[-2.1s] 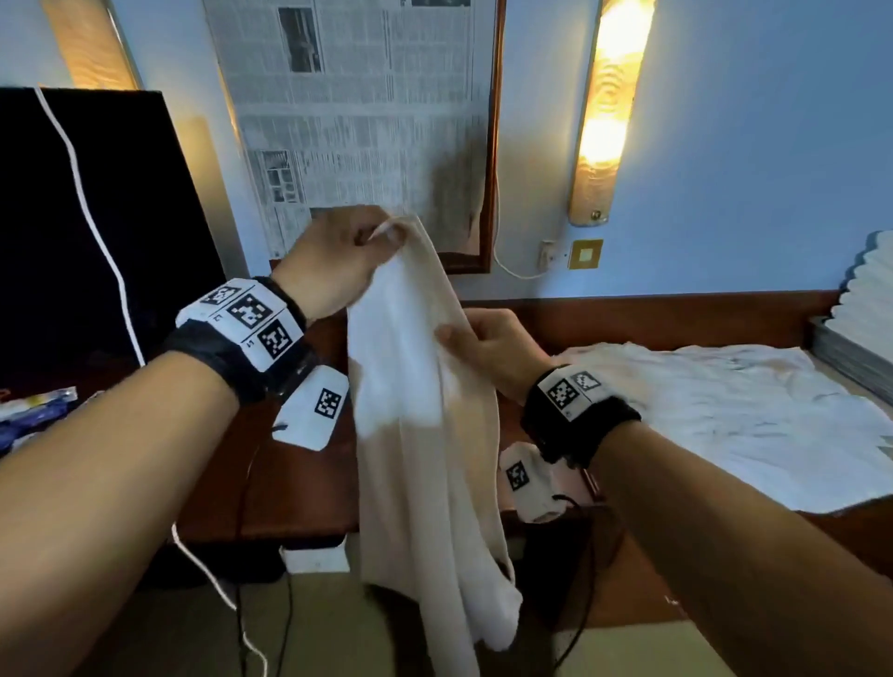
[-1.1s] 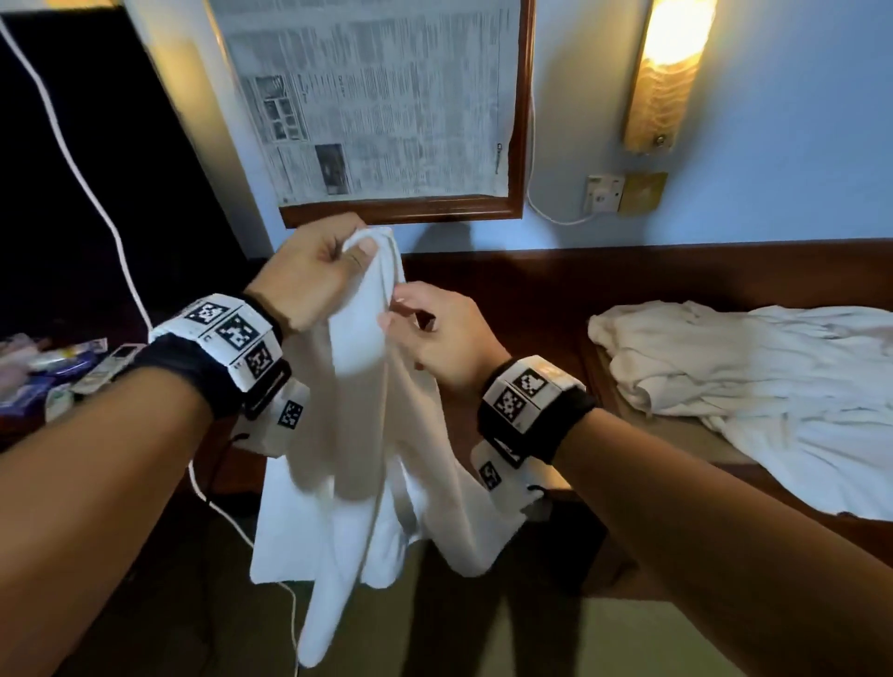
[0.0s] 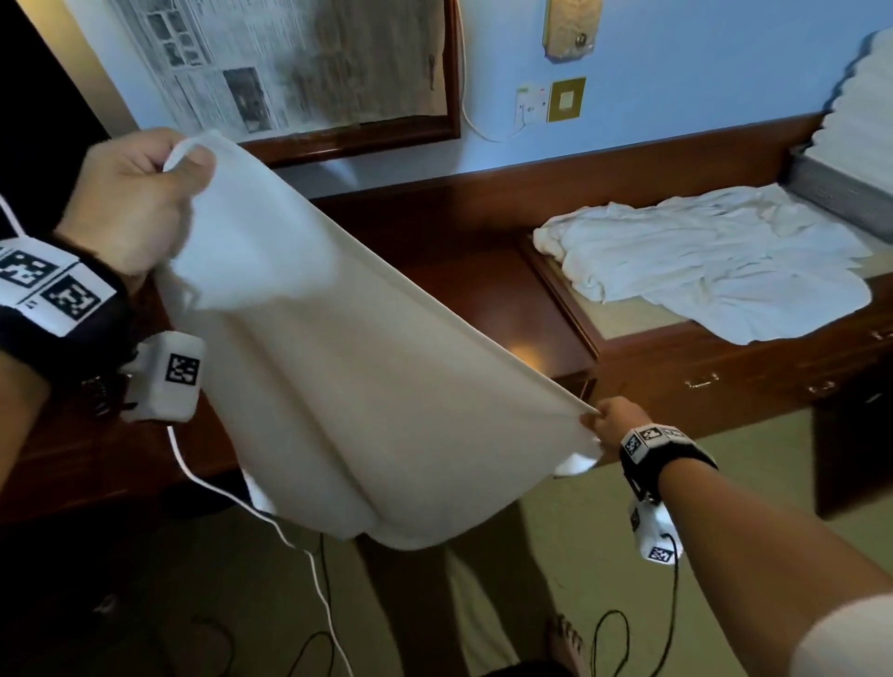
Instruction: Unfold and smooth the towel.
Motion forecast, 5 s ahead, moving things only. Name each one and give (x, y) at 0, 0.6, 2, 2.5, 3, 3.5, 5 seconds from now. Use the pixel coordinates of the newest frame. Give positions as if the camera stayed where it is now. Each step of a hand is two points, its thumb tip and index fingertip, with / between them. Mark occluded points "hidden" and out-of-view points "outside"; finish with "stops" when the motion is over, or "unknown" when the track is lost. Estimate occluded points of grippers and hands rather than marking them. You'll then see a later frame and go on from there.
white towel with gold hotel lettering: (363, 377) (434, 367) (586, 236) (582, 221) (585, 222) (573, 266) (440, 349)
left hand: (207, 141)/(198, 174) (455, 193)/(427, 227) (523, 125)/(548, 116) (499, 153)/(525, 138) (520, 159)/(516, 154) (496, 191)/(491, 213) (262, 341)/(256, 343)
right hand: (584, 421)/(591, 430) (451, 191)/(444, 191) outside outside outside (570, 62)/(569, 70) (535, 194)/(531, 200)

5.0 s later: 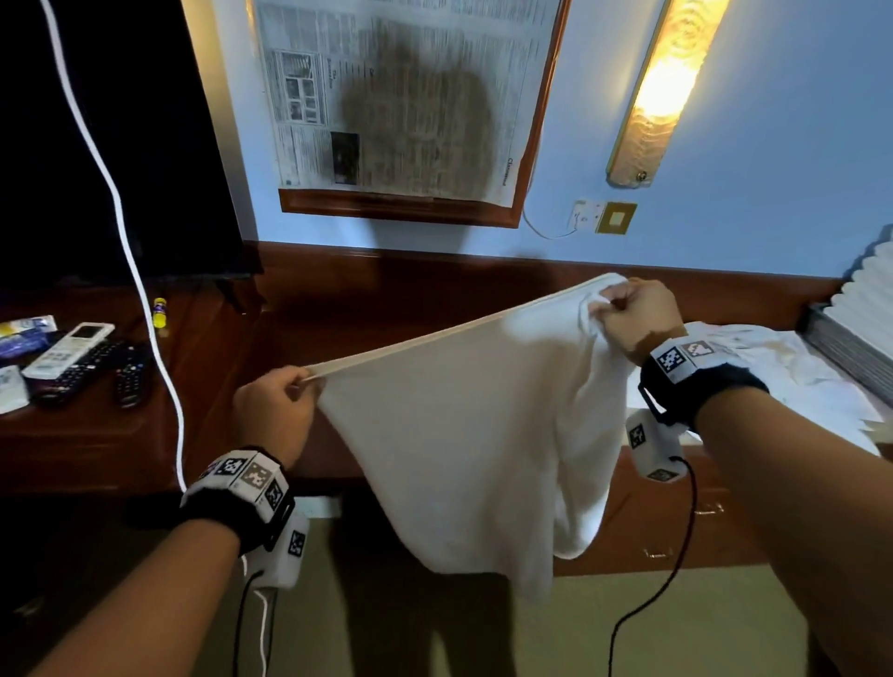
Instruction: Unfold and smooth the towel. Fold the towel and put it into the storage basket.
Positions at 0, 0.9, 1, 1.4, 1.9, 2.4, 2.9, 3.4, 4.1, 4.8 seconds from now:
white towel with gold hotel lettering: (481, 426) (428, 485) (434, 477) (437, 467) (435, 357) (431, 399) (430, 382) stops
left hand: (318, 379)/(311, 379) (198, 390)/(195, 390) (174, 388)/(182, 387) (208, 385)/(210, 365) (257, 269)/(261, 268) (374, 405)/(358, 382) (382, 397)/(366, 374) (384, 393)/(367, 374) (382, 420)/(363, 395) (366, 472)/(341, 441)
right hand: (597, 305)/(591, 308) (664, 429)/(656, 424) (676, 414)/(669, 411) (668, 410)/(666, 396) (597, 281)/(597, 269) (508, 399)/(516, 383) (500, 388)/(508, 373) (494, 390)/(503, 375) (502, 419)/(511, 400) (523, 454)/(536, 430)

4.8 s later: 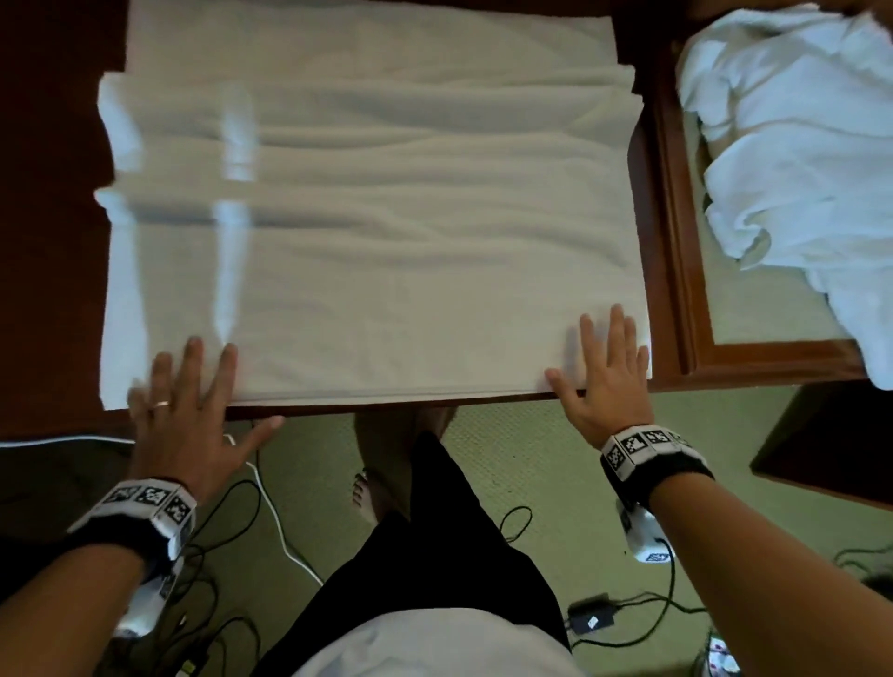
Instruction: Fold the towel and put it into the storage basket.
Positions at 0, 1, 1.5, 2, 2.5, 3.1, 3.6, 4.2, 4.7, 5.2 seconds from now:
white towel with gold hotel lettering: (377, 216) (384, 255) (387, 197) (389, 217) (378, 226) (386, 224) (377, 246) (387, 245) (396, 215) (385, 213)
left hand: (274, 418)/(225, 347) (124, 371)/(142, 395) (121, 186)/(130, 202) (256, 331)/(224, 281) (339, 343)/(311, 291) (242, 277)/(212, 231) (265, 338)/(236, 283) (256, 116)/(248, 85) (240, 48)/(226, 35) (176, 94)/(155, 97)
right hand: (552, 371)/(582, 318) (644, 352)/(626, 360) (625, 185)/(608, 191) (536, 291)/(553, 245) (457, 312)/(460, 261) (473, 280)/(481, 232) (472, 336)/(482, 277) (543, 106)/(532, 73) (559, 62)/(559, 51) (625, 77)/(625, 73)

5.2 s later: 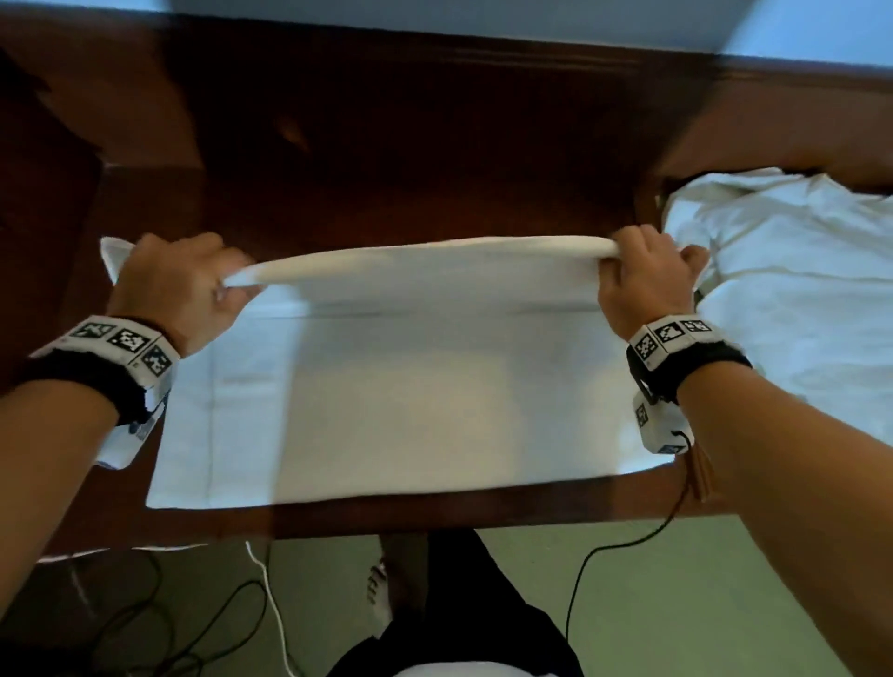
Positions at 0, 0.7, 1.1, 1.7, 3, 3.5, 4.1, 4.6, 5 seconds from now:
white towel with gold hotel lettering: (412, 363) (407, 406) (410, 411) (411, 418) (404, 418) (389, 426) (454, 378) (540, 317) (504, 357)
left hand: (252, 278)/(235, 277) (249, 491)/(282, 434) (250, 520)/(284, 461) (262, 489)/(251, 451) (396, 446)/(367, 391) (393, 442)/(360, 383) (413, 414)/(380, 382) (396, 409)/(380, 404) (389, 412)/(407, 371)
right hand: (613, 256)/(613, 250) (628, 466)/(608, 419) (639, 497)/(619, 439) (502, 470)/(501, 434) (504, 398)/(516, 350) (628, 445)/(634, 415) (657, 298)/(667, 294) (676, 190)/(678, 165) (462, 486)/(455, 439)

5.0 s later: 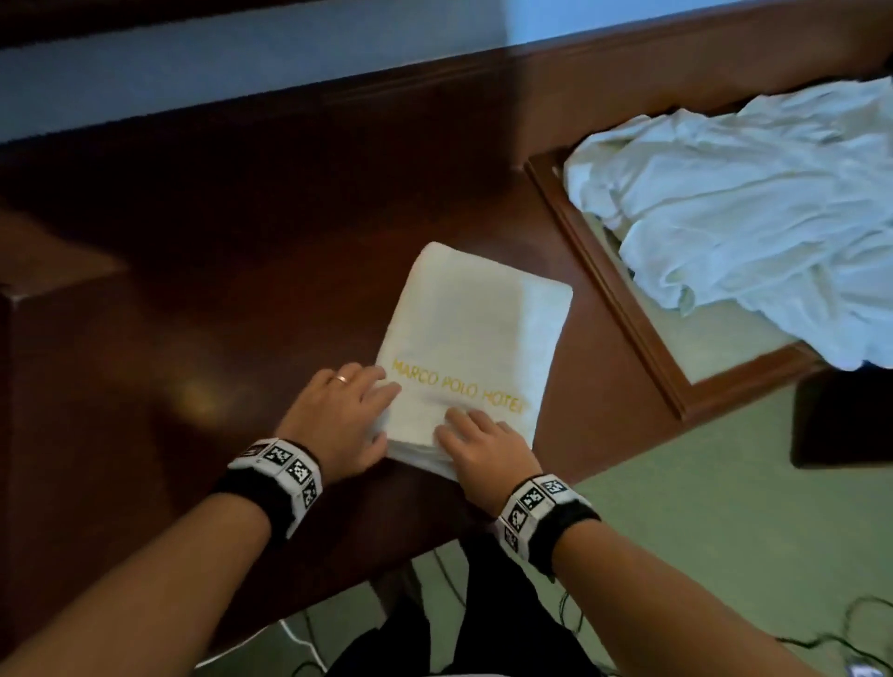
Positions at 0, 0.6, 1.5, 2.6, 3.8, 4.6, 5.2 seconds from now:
white towel with gold hotel lettering: (467, 352) (486, 333) (475, 362) (465, 379) (824, 257) outside outside
left hand: (379, 440)/(383, 396) (401, 432)/(401, 417) (441, 435)/(436, 373) (425, 399)/(387, 368) outside outside outside
right hand: (470, 483)/(449, 443) (541, 451)/(528, 425) (498, 435)/(524, 389) (532, 408)/(563, 383) outside outside outside

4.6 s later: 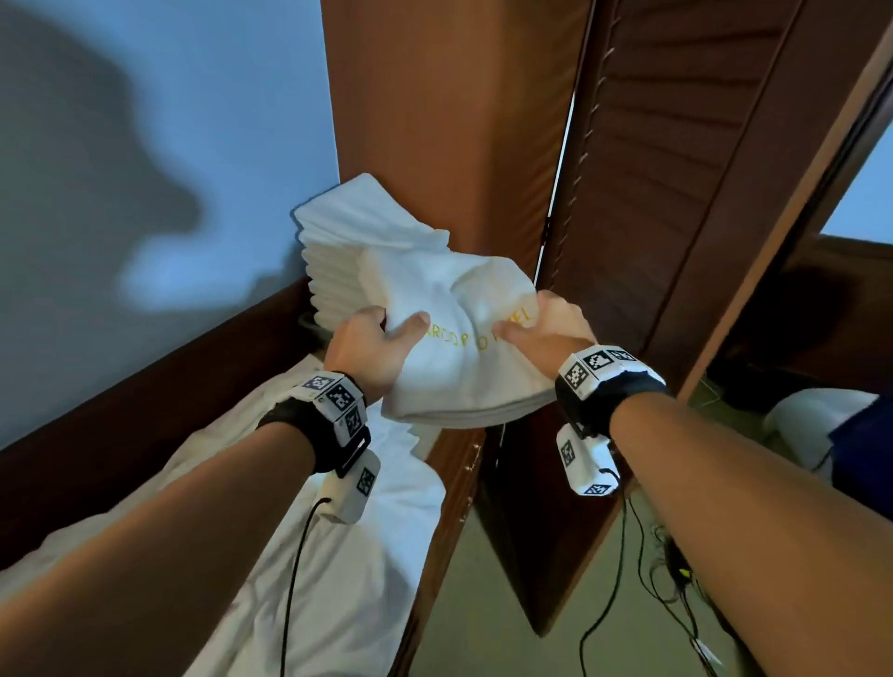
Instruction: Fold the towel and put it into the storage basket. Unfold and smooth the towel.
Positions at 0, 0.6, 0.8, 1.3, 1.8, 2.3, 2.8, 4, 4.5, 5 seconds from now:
white towel with gold hotel lettering: (458, 335) (422, 247) (398, 229) (354, 244) (350, 251) (339, 261) (361, 230) stops
white towel with gold hotel lettering: (314, 558) (314, 558) (314, 558) (314, 558) (314, 558) (314, 558) (314, 558) (228, 546) (204, 551) outside
left hand: (427, 311)/(398, 345) (428, 214)/(412, 230) (417, 192)/(402, 206) (390, 213)/(378, 224) (364, 197)/(341, 181) (357, 218)/(335, 201) (313, 252)/(297, 251) (165, 516)/(171, 504) (131, 537)/(128, 486) outside
right hand: (496, 323)/(526, 315) (455, 203)/(472, 196) (434, 183)/(449, 177) (412, 200)/(413, 195) (378, 210)/(379, 198) (372, 237)/(372, 220) (377, 224)/(385, 227) (224, 518)/(248, 504) (235, 497)/(229, 495) (90, 554)/(74, 561)

